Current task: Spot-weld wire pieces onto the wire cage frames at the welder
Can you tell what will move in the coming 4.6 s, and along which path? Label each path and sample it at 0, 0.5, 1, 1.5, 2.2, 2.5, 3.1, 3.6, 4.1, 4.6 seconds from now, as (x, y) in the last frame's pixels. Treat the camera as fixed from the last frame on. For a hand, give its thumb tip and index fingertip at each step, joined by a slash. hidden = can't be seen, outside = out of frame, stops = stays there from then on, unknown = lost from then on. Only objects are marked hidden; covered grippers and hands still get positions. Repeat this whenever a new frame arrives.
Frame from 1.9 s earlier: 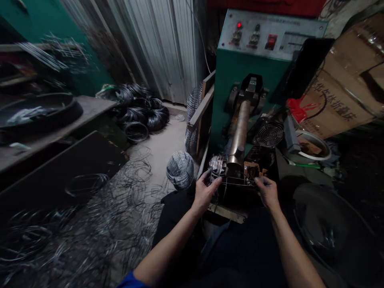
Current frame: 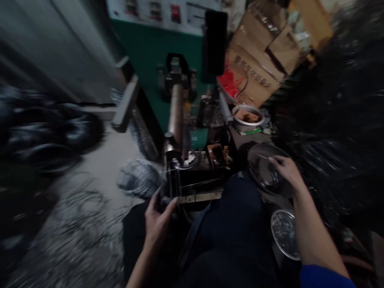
wire cage frame: (183, 186) (180, 184) (182, 178) (184, 175) (187, 183) (181, 208) (187, 187) (185, 175) (186, 171) (186, 171)
bent wire piece: (264, 158) (190, 175) (191, 170) (192, 166) (200, 179) hidden hidden hidden hidden hidden
left hand: (178, 198)/(166, 186) (173, 203)/(162, 189) (176, 197)/(165, 184) (177, 189)/(166, 178) (171, 198)/(167, 187) (138, 225)/(149, 193) (169, 203)/(165, 189) (170, 190)/(164, 177) (172, 185)/(166, 173) (172, 184)/(168, 174)
right hand: (269, 159)/(269, 161) (200, 169)/(211, 175) (201, 166)/(215, 170) (201, 161)/(215, 164) (216, 167)/(217, 170) (215, 197)/(211, 189) (210, 170)/(218, 176) (206, 161)/(215, 166) (207, 158)/(215, 162) (209, 164)/(213, 171)

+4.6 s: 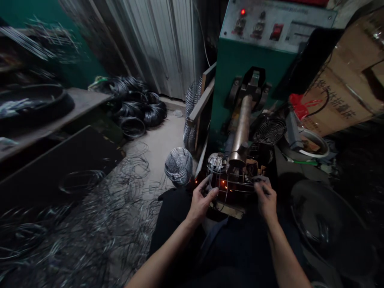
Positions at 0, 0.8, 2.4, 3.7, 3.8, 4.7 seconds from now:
wire cage frame: (230, 181) (229, 181) (227, 227) (229, 238) (229, 239) (229, 235)
left hand: (217, 189)/(212, 175) (218, 180)/(211, 167) (220, 211)/(222, 202) (217, 180)/(221, 182) stops
right hand: (256, 184)/(257, 192) (249, 175)/(255, 184) (248, 215)/(249, 210) (242, 187)/(237, 178) (242, 186)/(236, 177) (243, 183)/(236, 175)

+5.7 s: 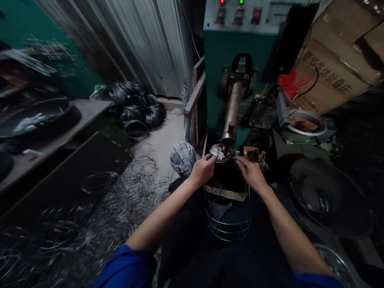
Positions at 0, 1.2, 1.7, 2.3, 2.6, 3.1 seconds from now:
wire cage frame: (228, 202) (231, 197) (226, 189) (221, 180) (221, 179) (216, 173)
left hand: (212, 161)/(217, 159) (218, 213)/(209, 196) unknown

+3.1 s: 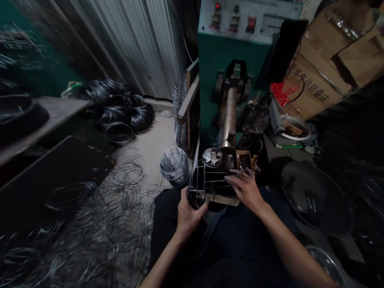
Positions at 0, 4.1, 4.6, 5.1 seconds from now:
wire cage frame: (212, 182) hidden hidden (214, 195)
right hand: (231, 182)/(224, 179) (330, 283)/(324, 274) (282, 203)/(278, 198) (236, 197)/(232, 193)

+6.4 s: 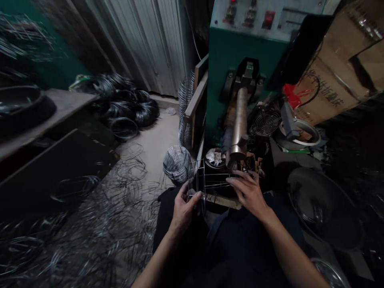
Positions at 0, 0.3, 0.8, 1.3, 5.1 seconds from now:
right hand: (234, 185)/(227, 181) (235, 183)/(226, 179) (237, 178)/(226, 173) (235, 175)/(230, 172) unknown

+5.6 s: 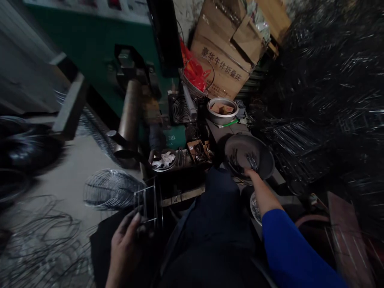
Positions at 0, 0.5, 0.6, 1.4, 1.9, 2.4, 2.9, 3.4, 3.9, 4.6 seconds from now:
wire cage frame: (150, 206) (154, 212) (156, 211) (147, 206) (142, 204) (148, 193) (149, 180) (153, 176) (154, 171) (155, 169)
bent wire piece: hidden (249, 161) (250, 160) (227, 146) (167, 188) (161, 185) (162, 174) (164, 171) (165, 166) (167, 166)
left hand: (143, 216)/(142, 211) (149, 222)/(147, 216) (151, 220)/(150, 214) (146, 222)/(134, 207) (127, 227)/(119, 211) (136, 208)/(126, 196) (140, 190)/(128, 182) (140, 184)/(131, 176) (141, 179)/(135, 173) (142, 177)/(134, 170)

